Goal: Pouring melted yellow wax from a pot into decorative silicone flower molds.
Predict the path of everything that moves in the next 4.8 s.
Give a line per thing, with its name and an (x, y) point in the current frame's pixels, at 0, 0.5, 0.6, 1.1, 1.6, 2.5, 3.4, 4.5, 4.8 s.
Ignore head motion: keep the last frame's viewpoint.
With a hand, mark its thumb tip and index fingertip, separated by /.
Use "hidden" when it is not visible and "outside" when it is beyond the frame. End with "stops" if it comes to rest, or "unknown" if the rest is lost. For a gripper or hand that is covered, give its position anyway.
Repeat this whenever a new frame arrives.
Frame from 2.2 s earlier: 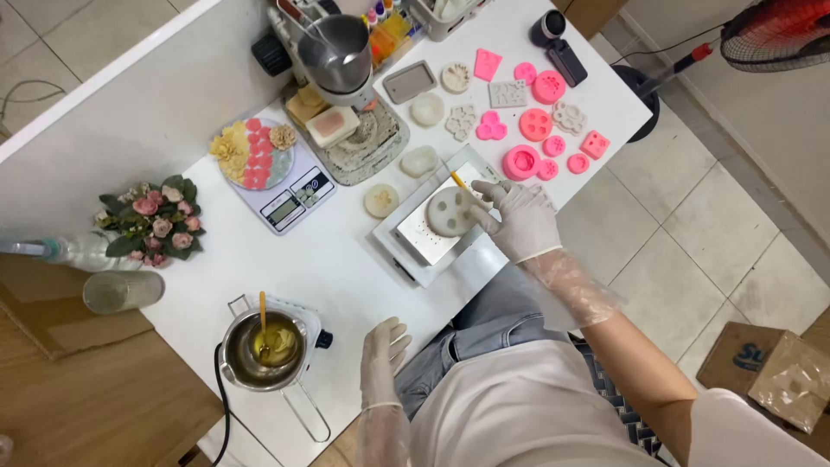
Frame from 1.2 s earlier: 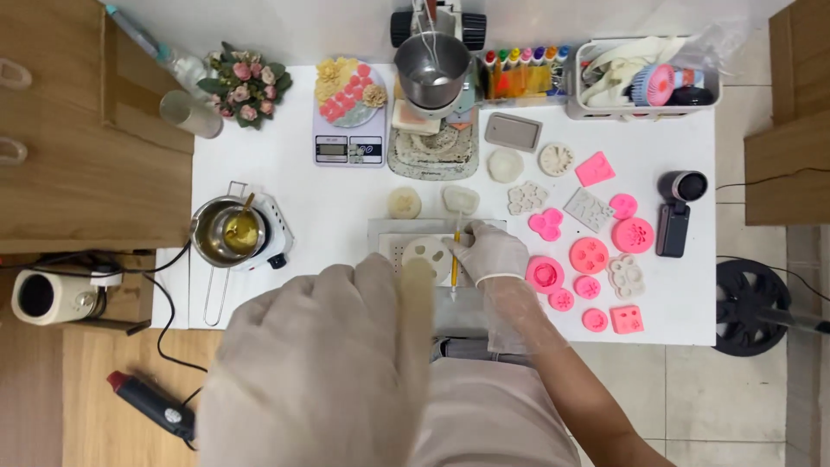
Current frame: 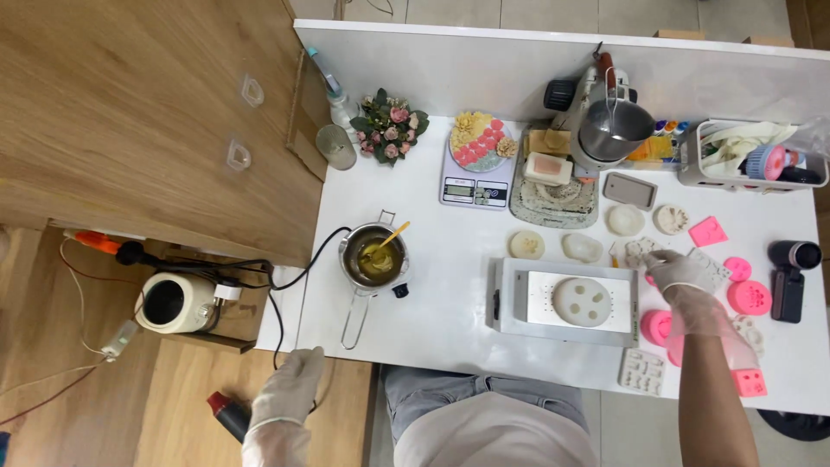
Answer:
gold stirring spoon: (390, 239) (390, 239) (390, 239) (399, 236) (386, 255) (380, 248) (377, 253) (356, 255) (351, 258)
left hand: (319, 352)/(320, 353) (356, 301)/(372, 316) (360, 297)/(382, 311) (378, 299)/(398, 317) (389, 299)/(398, 321) (384, 299)/(389, 321) stops
right hand: (645, 257)/(650, 258) (450, 276)/(466, 242) (431, 266)/(456, 234) (411, 241)/(417, 227) (391, 245)/(394, 240) (396, 247)/(395, 243) (394, 251)/(393, 247) (379, 248)/(379, 247) (376, 254)/(376, 251)

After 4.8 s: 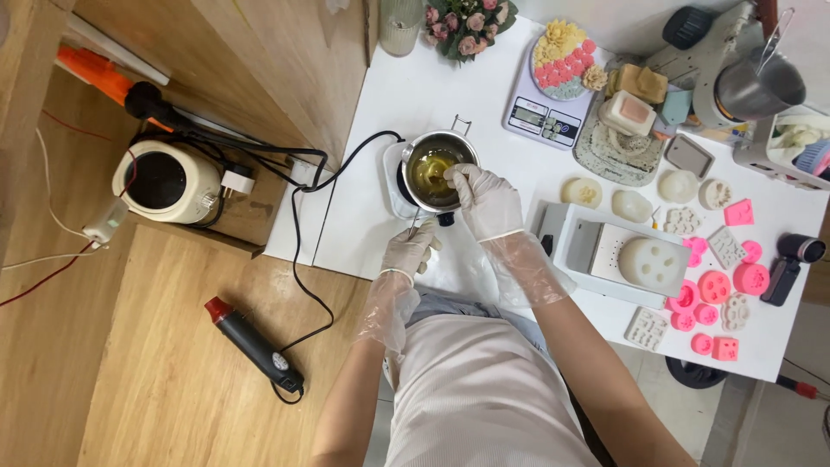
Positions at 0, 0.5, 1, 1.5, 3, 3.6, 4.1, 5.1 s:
gold stirring spoon: (441, 174) (446, 171) (444, 169) (448, 164) (449, 167) (459, 168) (458, 158) (456, 176)
right hand: (456, 174)/(453, 171) (463, 174)/(457, 171) (461, 178)/(460, 173) (463, 169)/(458, 165) (468, 170)/(461, 167) (475, 171)/(468, 168) (469, 170)/(469, 164) (464, 168)/(470, 163)

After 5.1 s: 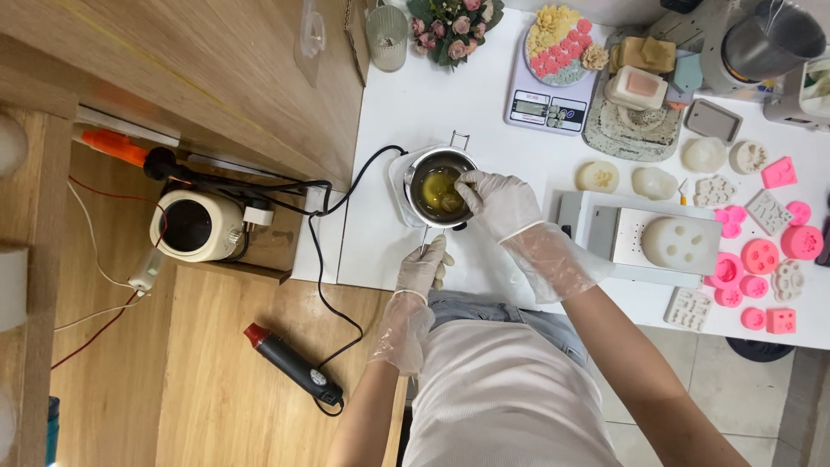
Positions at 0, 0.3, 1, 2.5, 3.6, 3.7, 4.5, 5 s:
right hand: (459, 187)/(466, 180) (458, 197)/(464, 192) (451, 202)/(458, 197) (456, 183)/(458, 181) (453, 181)/(454, 178) (455, 176)/(457, 175) (456, 191)/(459, 192) (458, 190)/(462, 188)

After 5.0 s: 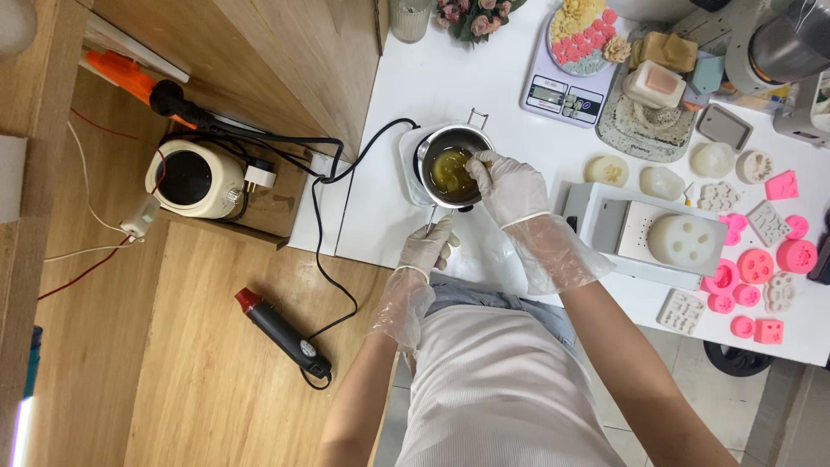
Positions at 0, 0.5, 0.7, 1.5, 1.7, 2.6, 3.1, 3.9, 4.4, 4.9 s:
small steel melting pot with wire handle: (456, 166) (458, 166) (458, 165) (459, 165) (456, 166) (439, 155) (458, 171) stops
left hand: (448, 219)/(453, 243) (449, 220)/(454, 242) (448, 220)/(453, 243) (451, 218)/(454, 243) (450, 219)/(454, 243) (437, 207)/(440, 226) (428, 252)/(397, 242) (662, 326)/(693, 243) (661, 318)/(678, 238) (667, 319)/(682, 239)
right hand: (473, 165)/(476, 165) (473, 169)/(476, 168) (477, 169)/(477, 169) (487, 171)/(484, 169) (487, 169)/(488, 163) (739, 215)/(735, 195) (660, 298)/(766, 245) (669, 294)/(698, 250) (662, 276)/(677, 241) (659, 280)/(674, 243)

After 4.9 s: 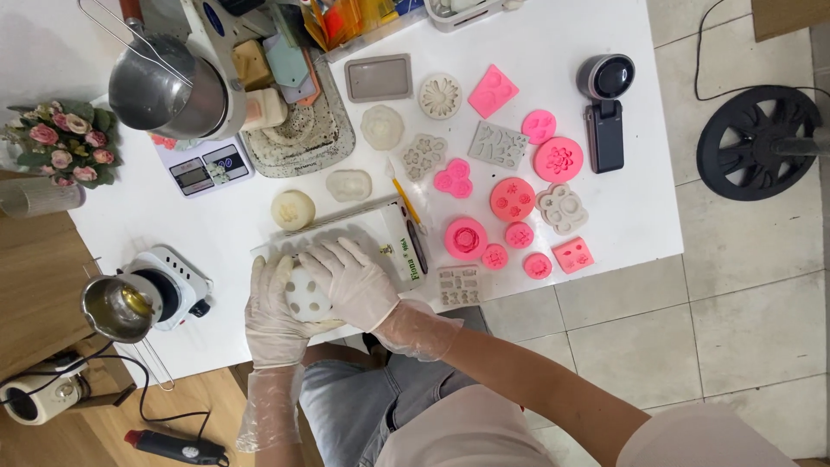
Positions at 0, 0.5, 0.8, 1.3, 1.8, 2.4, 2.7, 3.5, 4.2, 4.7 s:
left hand: (346, 320)/(286, 258) (348, 323)/(288, 259) (347, 353)/(292, 292) (346, 339)/(289, 278) (344, 303)/(289, 246) (329, 298)/(296, 250) (322, 282)/(312, 246) (359, 270)/(331, 233) (339, 253)/(315, 225) (328, 320)/(271, 274)
right hand: (322, 288)/(304, 252) (317, 294)/(306, 247) (312, 293)/(304, 242) (316, 286)/(305, 237) (324, 277)/(309, 239) (323, 298)/(312, 247) (329, 294)/(319, 244) (333, 306)/(330, 259) (322, 307)/(314, 265) (318, 319)/(314, 269)

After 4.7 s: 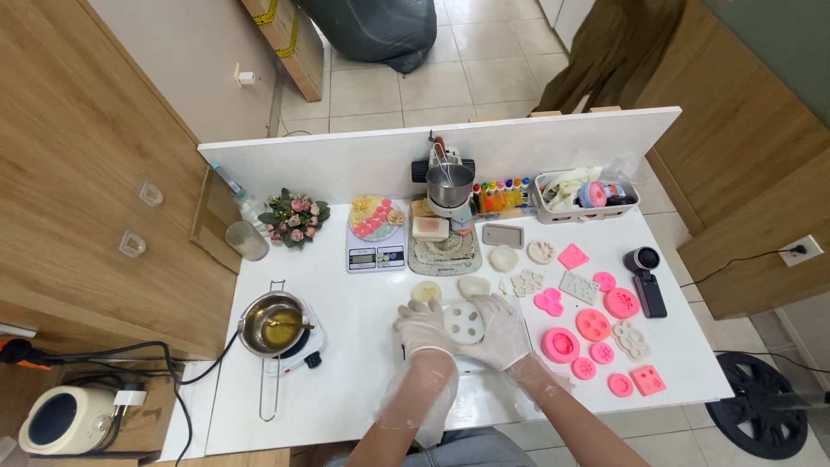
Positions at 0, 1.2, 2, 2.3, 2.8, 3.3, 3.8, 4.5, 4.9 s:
left hand: (461, 351)/(426, 302) (444, 414)/(418, 308) (215, 372)/(153, 367) (235, 362)/(182, 354) (244, 360)/(208, 356) (258, 358)/(213, 358) (108, 459)/(138, 373) (120, 450)/(144, 373) (128, 457)/(190, 362)
right hand: (453, 348)/(471, 296) (468, 345)/(486, 295) (308, 438)/(319, 415) (282, 462)/(302, 440) (292, 447)/(293, 431) outside outside/(280, 454) outside outside

